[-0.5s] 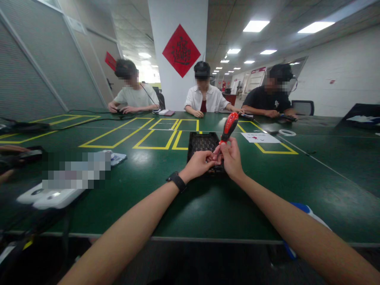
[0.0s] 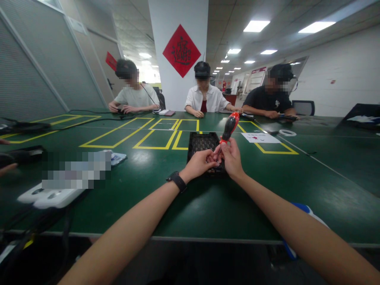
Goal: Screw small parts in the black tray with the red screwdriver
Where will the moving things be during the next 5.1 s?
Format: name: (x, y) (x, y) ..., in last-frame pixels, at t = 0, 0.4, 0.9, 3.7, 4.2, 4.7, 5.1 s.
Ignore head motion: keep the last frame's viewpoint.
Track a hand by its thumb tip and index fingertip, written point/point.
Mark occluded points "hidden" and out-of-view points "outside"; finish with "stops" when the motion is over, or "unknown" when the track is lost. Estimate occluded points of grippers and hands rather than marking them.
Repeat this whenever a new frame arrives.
red and black screwdriver: (226, 135) (229, 136) (234, 137) (178, 146) (181, 148) stops
black plastic tray: (204, 151) (204, 151) (204, 151) hidden (307, 169) stops
left hand: (219, 165)/(215, 161) (216, 162)/(218, 163) (215, 158)/(216, 156) (177, 152)/(176, 156) (181, 153)/(179, 159) stops

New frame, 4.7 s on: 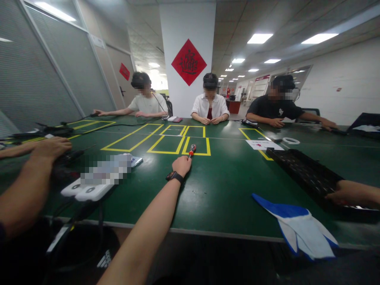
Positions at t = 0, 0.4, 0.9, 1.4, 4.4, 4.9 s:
small brass metal part: hidden hidden hidden hidden (336, 199) (308, 170)
right hand: (325, 194)/(335, 200) (321, 183)/(327, 188) (333, 199)/(336, 201) (341, 198)/(341, 197) (340, 199)/(346, 201) (330, 173)/(337, 174)

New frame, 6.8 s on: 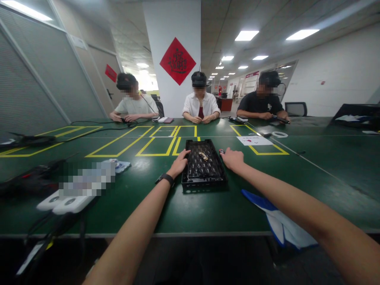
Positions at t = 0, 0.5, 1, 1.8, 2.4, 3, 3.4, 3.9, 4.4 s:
small brass metal part: (203, 156) (202, 156) (191, 167) (195, 177) stops
right hand: (220, 153)/(226, 154) (201, 154)/(205, 153) (198, 169)/(195, 165) (200, 178)/(199, 177) (200, 178)/(199, 177) (199, 178)/(200, 176) (199, 178)/(200, 176) (201, 178)/(199, 176) (199, 178)/(197, 172)

